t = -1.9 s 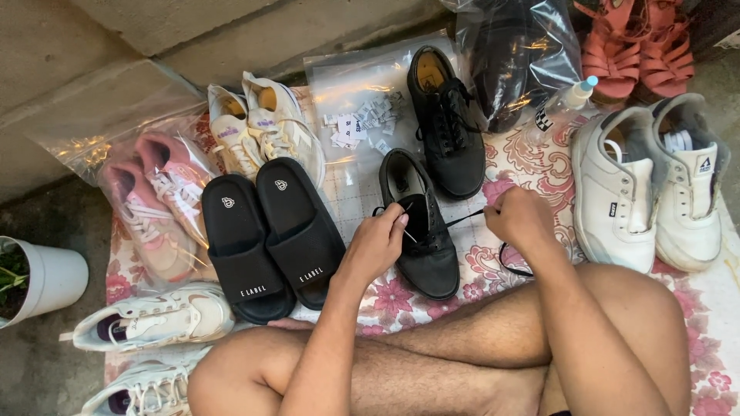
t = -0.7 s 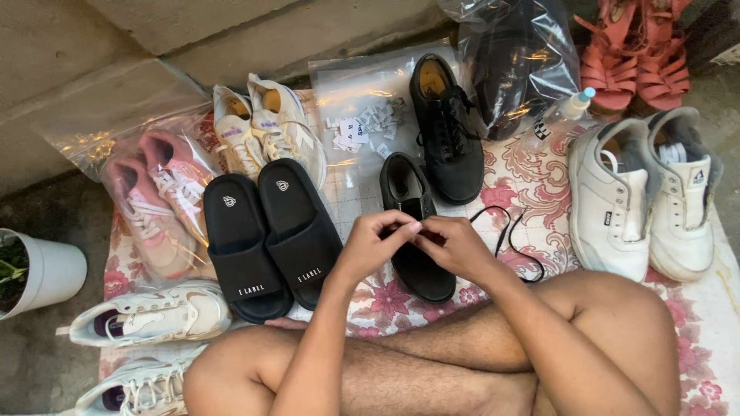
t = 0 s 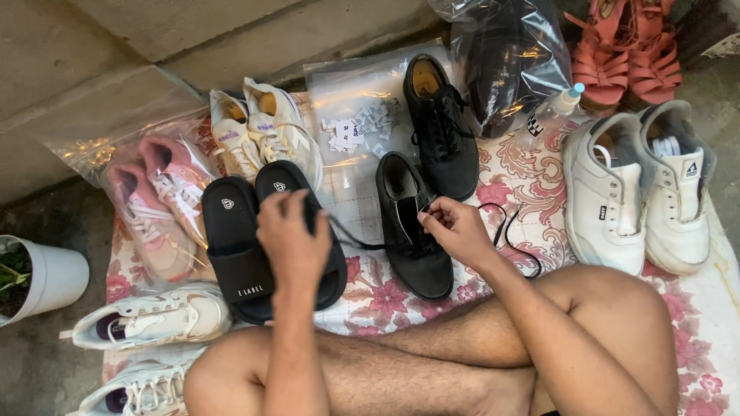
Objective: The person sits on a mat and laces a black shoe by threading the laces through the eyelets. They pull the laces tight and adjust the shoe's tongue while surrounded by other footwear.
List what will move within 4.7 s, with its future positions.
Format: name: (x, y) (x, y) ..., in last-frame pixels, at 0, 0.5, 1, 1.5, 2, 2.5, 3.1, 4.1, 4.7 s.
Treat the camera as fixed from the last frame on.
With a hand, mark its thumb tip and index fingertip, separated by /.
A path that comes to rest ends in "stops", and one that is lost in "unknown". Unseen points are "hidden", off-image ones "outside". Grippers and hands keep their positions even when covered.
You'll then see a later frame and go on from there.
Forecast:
left hand: (324, 215)/(308, 193) (411, 250)/(402, 246) (399, 243)/(396, 241) (393, 242)/(411, 243) (409, 254)/(413, 246) (409, 248)/(411, 244) (405, 242)/(407, 245) (402, 242)/(413, 243) (401, 245)/(405, 240)

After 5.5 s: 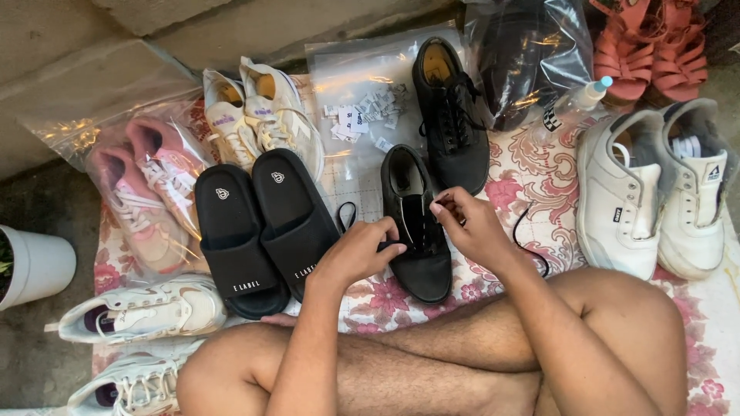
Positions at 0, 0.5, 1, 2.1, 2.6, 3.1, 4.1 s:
black shoelace: (428, 238) (431, 235) (432, 234) (436, 230) (451, 229) (453, 228) (448, 235)
left hand: (396, 252)/(391, 244) (396, 247)/(394, 244) (399, 237)/(398, 249) stops
right hand: (435, 208)/(436, 201) (448, 196)/(448, 192) (450, 197)/(449, 191) (474, 175)/(474, 176) (516, 156)/(520, 157) (531, 150)/(533, 152) (466, 202)/(454, 210)

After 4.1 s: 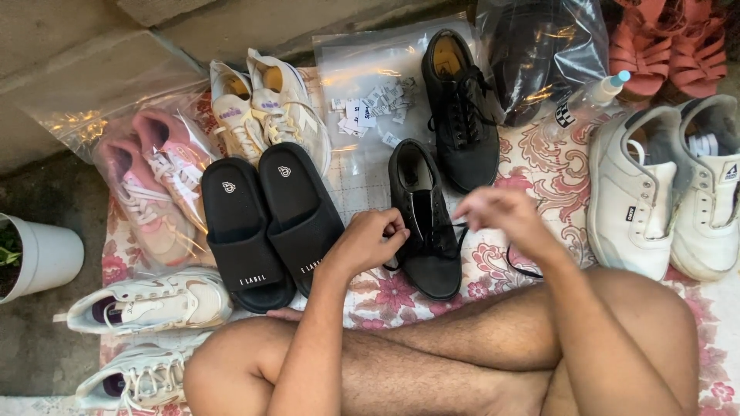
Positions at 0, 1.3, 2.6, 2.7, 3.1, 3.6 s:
black shoelace: (454, 235) (435, 242) (456, 212) stops
left hand: (404, 238)/(398, 239) (405, 238)/(403, 238) (393, 236)/(391, 236) (390, 235)/(391, 231) (396, 239)/(392, 236) (395, 210)/(398, 200)
right hand: (473, 201)/(461, 209) (436, 231)/(432, 224) (504, 196)/(496, 189) (514, 183)/(505, 180) (526, 164)/(520, 166) (531, 161)/(527, 158)

